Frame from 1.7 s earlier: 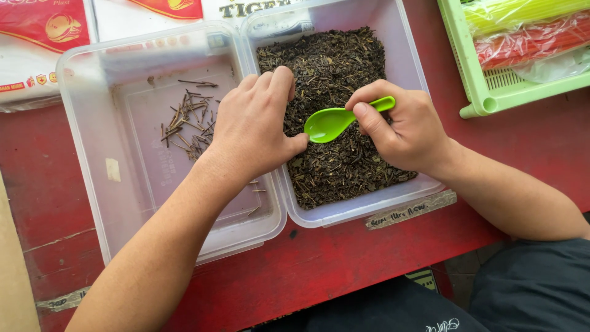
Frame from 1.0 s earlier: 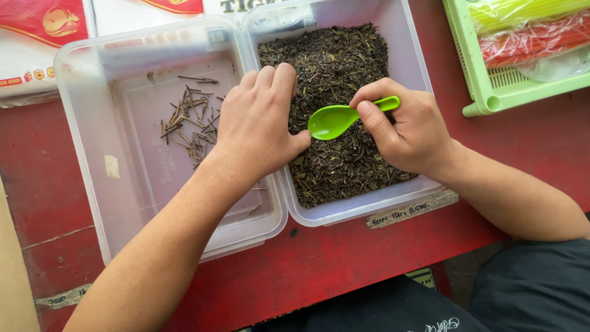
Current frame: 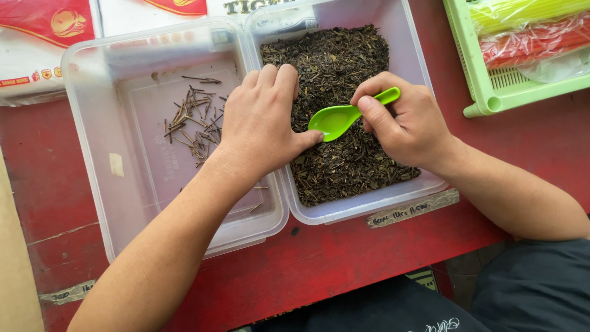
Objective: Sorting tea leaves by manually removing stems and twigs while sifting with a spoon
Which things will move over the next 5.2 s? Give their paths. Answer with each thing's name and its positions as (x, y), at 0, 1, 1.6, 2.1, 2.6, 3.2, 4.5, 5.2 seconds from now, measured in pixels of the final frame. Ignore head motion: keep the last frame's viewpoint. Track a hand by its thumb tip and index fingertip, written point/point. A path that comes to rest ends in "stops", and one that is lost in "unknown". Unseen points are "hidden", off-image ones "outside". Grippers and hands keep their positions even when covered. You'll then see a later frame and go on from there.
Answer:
green plastic spoon: (345, 116) (362, 100) (367, 100) (352, 106) (348, 111) (361, 114) (358, 102) (359, 100)
left hand: (321, 140)/(290, 97) (324, 114)/(303, 121) (249, 138)/(239, 147) (284, 127)/(274, 127) (301, 127)/(292, 122) (310, 118)/(299, 116) (329, 119)/(301, 107) (310, 113)/(303, 117)
right hand: (362, 98)/(355, 102) (387, 83)/(378, 89) (394, 84)/(383, 86) (368, 94)/(360, 99) (368, 98)/(358, 101) (383, 95)/(374, 102) (380, 80)/(373, 87) (385, 82)/(374, 87)

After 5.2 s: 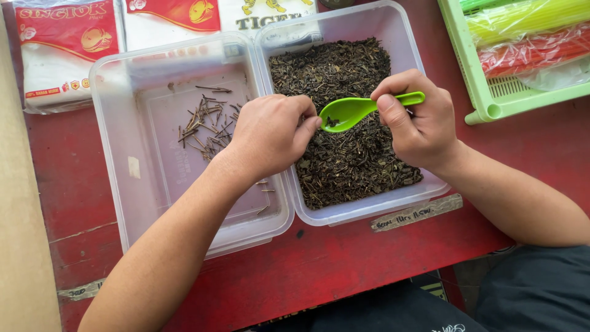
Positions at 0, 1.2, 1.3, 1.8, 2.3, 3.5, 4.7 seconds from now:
green plastic spoon: (360, 108) (344, 118) (346, 122) (354, 116) (354, 119) (366, 94) (358, 94)
left hand: (315, 121)/(308, 125) (310, 124)/(306, 118) (310, 124)/(308, 118) (312, 124)/(308, 128) (320, 130)/(306, 132) (313, 119)/(319, 120) (310, 125)/(320, 116)
right hand: (384, 91)/(375, 96) (356, 122)/(349, 121) (360, 116)/(352, 117) (373, 98)/(366, 102) (371, 109)/(364, 113) (388, 98)/(381, 94) (381, 99)/(375, 90)

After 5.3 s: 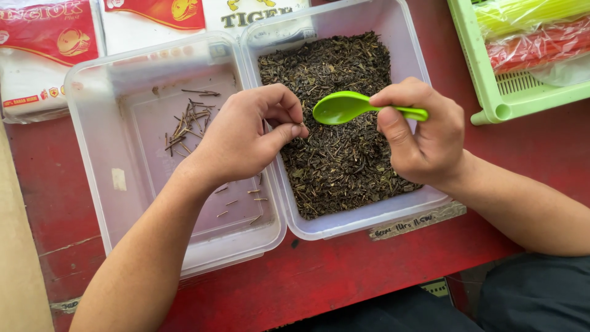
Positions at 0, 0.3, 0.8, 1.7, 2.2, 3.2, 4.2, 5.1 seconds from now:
green plastic spoon: (358, 104) (366, 89) (374, 112) (372, 95) (370, 103) (348, 120) (379, 73) (353, 90)
left hand: (293, 130)/(298, 125) (293, 133)/(298, 130) (295, 134)/(298, 129) (296, 131)/(301, 129) (292, 120)/(302, 125) (273, 128)/(267, 125) (275, 120)/(277, 95) (276, 120)/(282, 102)
right hand: (384, 108)/(377, 101) (393, 101)/(391, 92) (359, 114)/(378, 113) (399, 90)/(385, 100) (398, 97)/(378, 101) (357, 116)/(356, 109) (375, 88)/(375, 75) (366, 106)/(355, 89)

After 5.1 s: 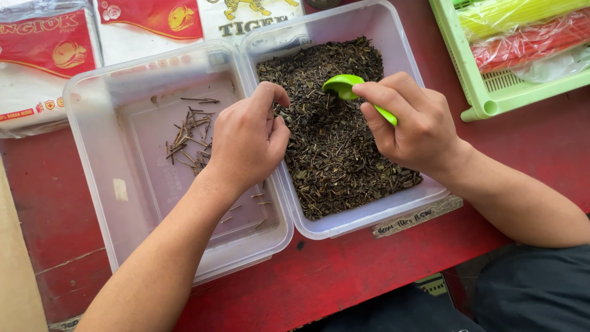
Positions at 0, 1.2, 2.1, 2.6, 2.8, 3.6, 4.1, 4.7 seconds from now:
green plastic spoon: (353, 89) (361, 97) (357, 89) (355, 93) (355, 94) (356, 121) (348, 119) (342, 120)
left hand: (278, 121)/(284, 104) (284, 120)/(284, 113) (284, 121)/(283, 116) (289, 111)/(282, 116) (292, 110)/(282, 115) (296, 112)/(283, 119) stops
right hand: (366, 103)/(355, 88) (378, 86)/(371, 88) (378, 73)/(372, 74) (375, 78)/(372, 66) (375, 78)/(373, 70) (376, 119)/(375, 109) (366, 109)/(366, 103) (358, 118)/(357, 109)

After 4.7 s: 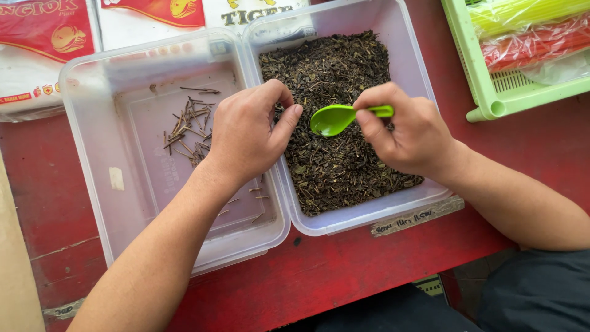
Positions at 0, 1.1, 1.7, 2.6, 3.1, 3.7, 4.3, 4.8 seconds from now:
green plastic spoon: (345, 116) (352, 107) (347, 109) (351, 100) (352, 101) (352, 103) (353, 105) (355, 100)
left hand: (297, 108)/(285, 112) (313, 124)/(285, 129) (312, 135)/(298, 130) (291, 126)/(298, 124) (290, 127)/(294, 125) (287, 131)/(290, 129) (290, 137)/(285, 132) (301, 137)/(300, 131)
right hand: (361, 115)/(360, 106) (376, 89)/(374, 87) (374, 96)/(373, 90) (379, 88)/(378, 85) (380, 89)/(379, 84) (382, 91)/(378, 87) (382, 93)/(377, 89) (384, 87)/(380, 85)

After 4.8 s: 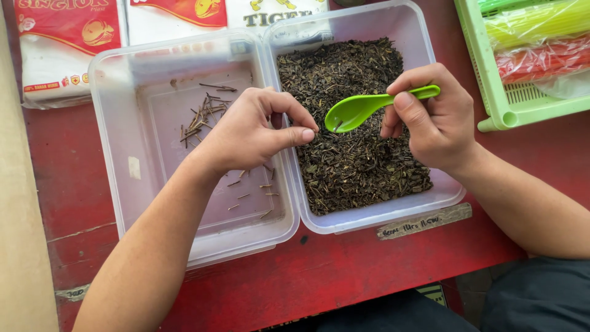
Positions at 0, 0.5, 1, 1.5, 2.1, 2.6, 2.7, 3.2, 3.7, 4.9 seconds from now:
green plastic spoon: (371, 104) (370, 105) (371, 109) (372, 107) (368, 105) (369, 104) (370, 104) (370, 109) (370, 116) (384, 97)
left hand: (316, 138)/(315, 132) (312, 135)/(314, 127) (317, 152)/(318, 154) (316, 139)/(329, 135) (311, 124)/(318, 118) (308, 124)/(309, 120) (302, 129)/(300, 127) (256, 146)/(248, 141) (350, 139)/(321, 132) (326, 127)/(331, 125)
right hand: (399, 93)/(395, 91) (396, 93)/(391, 92) (396, 96)/(388, 95) (397, 92)/(389, 95) (395, 91)/(388, 92) (396, 90)/(388, 91) (398, 91)/(390, 92) (399, 92)/(390, 94) (398, 107)/(390, 104) (415, 97)/(412, 92)

